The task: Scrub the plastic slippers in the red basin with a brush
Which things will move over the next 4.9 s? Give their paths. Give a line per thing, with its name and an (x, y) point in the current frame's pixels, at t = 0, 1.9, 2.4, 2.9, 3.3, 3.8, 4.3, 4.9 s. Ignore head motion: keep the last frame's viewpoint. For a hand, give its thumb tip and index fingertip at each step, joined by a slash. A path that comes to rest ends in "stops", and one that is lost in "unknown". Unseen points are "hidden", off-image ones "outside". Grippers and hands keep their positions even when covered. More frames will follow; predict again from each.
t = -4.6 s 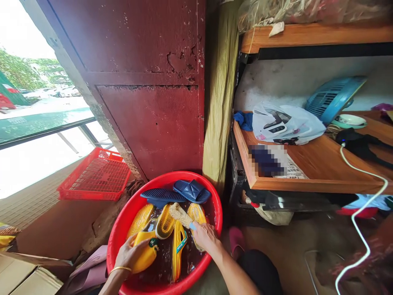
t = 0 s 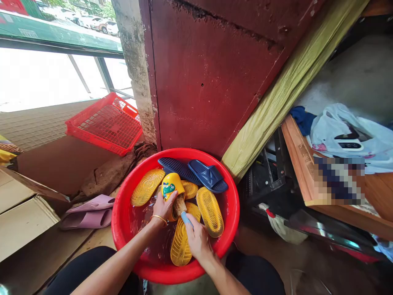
scrub brush with blue handle: (182, 211) (181, 222) (179, 211) (178, 231) (195, 218) (190, 218) (210, 194) (201, 193)
small yellow clog with green dinosaur: (173, 190) (171, 206) (170, 198) (168, 189) (169, 184) (169, 187) (171, 198) (179, 212)
left hand: (176, 192)/(170, 192) (165, 186)/(167, 188) unknown
right hand: (189, 222)/(185, 214) (185, 231)/(179, 226) (180, 214)/(179, 208) (192, 246)/(184, 245) (217, 236)/(209, 232) (207, 235)/(202, 223) (216, 219)/(214, 205) (208, 216)/(205, 201)

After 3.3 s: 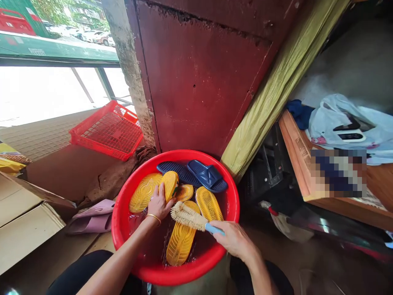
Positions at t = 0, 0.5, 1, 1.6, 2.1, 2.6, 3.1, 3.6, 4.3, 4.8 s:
scrub brush with blue handle: (193, 219) (190, 219) (209, 194) (200, 193) (191, 190) (185, 200) (198, 195) (173, 208) (194, 203) (191, 195)
small yellow clog with green dinosaur: (168, 186) (168, 189) (169, 199) (178, 214) (174, 205) (179, 208) (183, 212) (185, 208) (176, 205) (174, 209)
left hand: (173, 197)/(163, 184) (172, 199)/(164, 185) (171, 196)/(176, 200) (180, 214)/(184, 210) (177, 217)/(175, 202) (177, 223)/(170, 199) (180, 224)/(177, 198) (181, 224)/(177, 197) (178, 221)/(177, 202) (170, 198)/(181, 204)
right hand: (216, 236)/(208, 232) (207, 236)/(201, 224) (216, 219)/(213, 205) (207, 216)/(204, 202) (203, 218)/(201, 203) (202, 225)/(196, 209) (205, 220)/(203, 205) (194, 229)/(190, 212) (206, 224)/(201, 210) (197, 220)/(198, 204)

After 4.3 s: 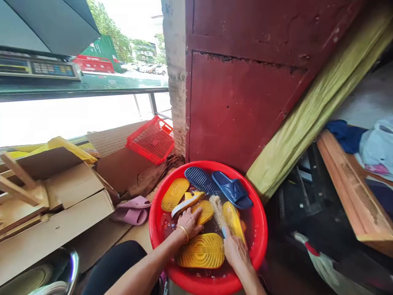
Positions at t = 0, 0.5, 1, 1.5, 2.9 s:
scrub brush with blue handle: (219, 216) (217, 206) (212, 205) (217, 203) (219, 208)
small yellow clog with green dinosaur: (201, 213) (201, 216) (198, 216) (199, 213) (190, 197)
left hand: (203, 230)/(202, 211) (198, 204)/(207, 212) (193, 203)/(209, 213) (193, 204)/(209, 216) (187, 193)/(193, 192)
right hand: (230, 241)/(225, 224) (222, 233)/(223, 217) (222, 231)/(222, 215) (224, 231)/(225, 214) (223, 242)/(222, 225)

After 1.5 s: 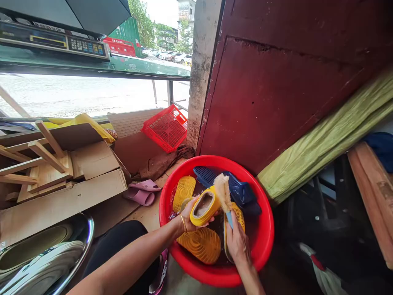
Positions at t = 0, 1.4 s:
small yellow clog with green dinosaur: (206, 206) (199, 188)
left hand: (201, 196)/(216, 210) (197, 185)/(202, 184)
right hand: (229, 227)/(232, 211) (228, 237)/(228, 221)

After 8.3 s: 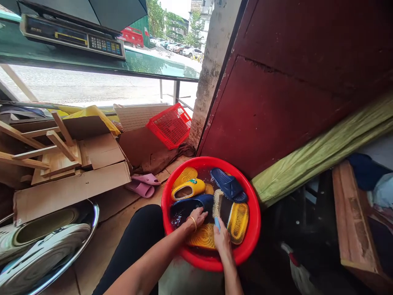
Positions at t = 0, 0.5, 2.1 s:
scrub brush with blue handle: (217, 208) (220, 202) (208, 209)
navy blue slide slipper: (192, 208) (205, 203) hidden
left hand: (211, 213)/(205, 216) (206, 200)/(203, 207) unknown
right hand: (218, 226)/(217, 217) (220, 222)/(222, 209) (217, 236)/(214, 219)

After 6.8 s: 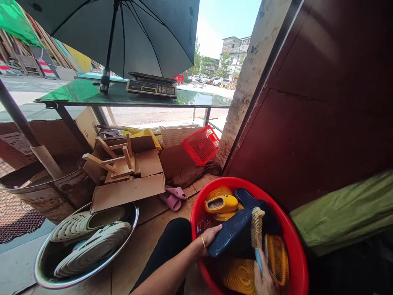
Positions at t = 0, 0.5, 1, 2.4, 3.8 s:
scrub brush with blue handle: (257, 234) (271, 248) (280, 246) (259, 261) (267, 260)
navy blue slide slipper: (232, 231) (232, 228) (226, 188) (224, 194) (224, 194)
navy blue slide slipper: (252, 202) (252, 202) (252, 202) (239, 251) (236, 249)
left hand: (224, 225)/(226, 232) (225, 219)/(226, 220) (223, 198)/(222, 186) (249, 258)/(246, 250) (253, 245)/(242, 248)
right hand: (254, 265)/(255, 250) (276, 275)/(274, 261) (286, 278)/(284, 266) outside/(258, 278) outside/(265, 275)

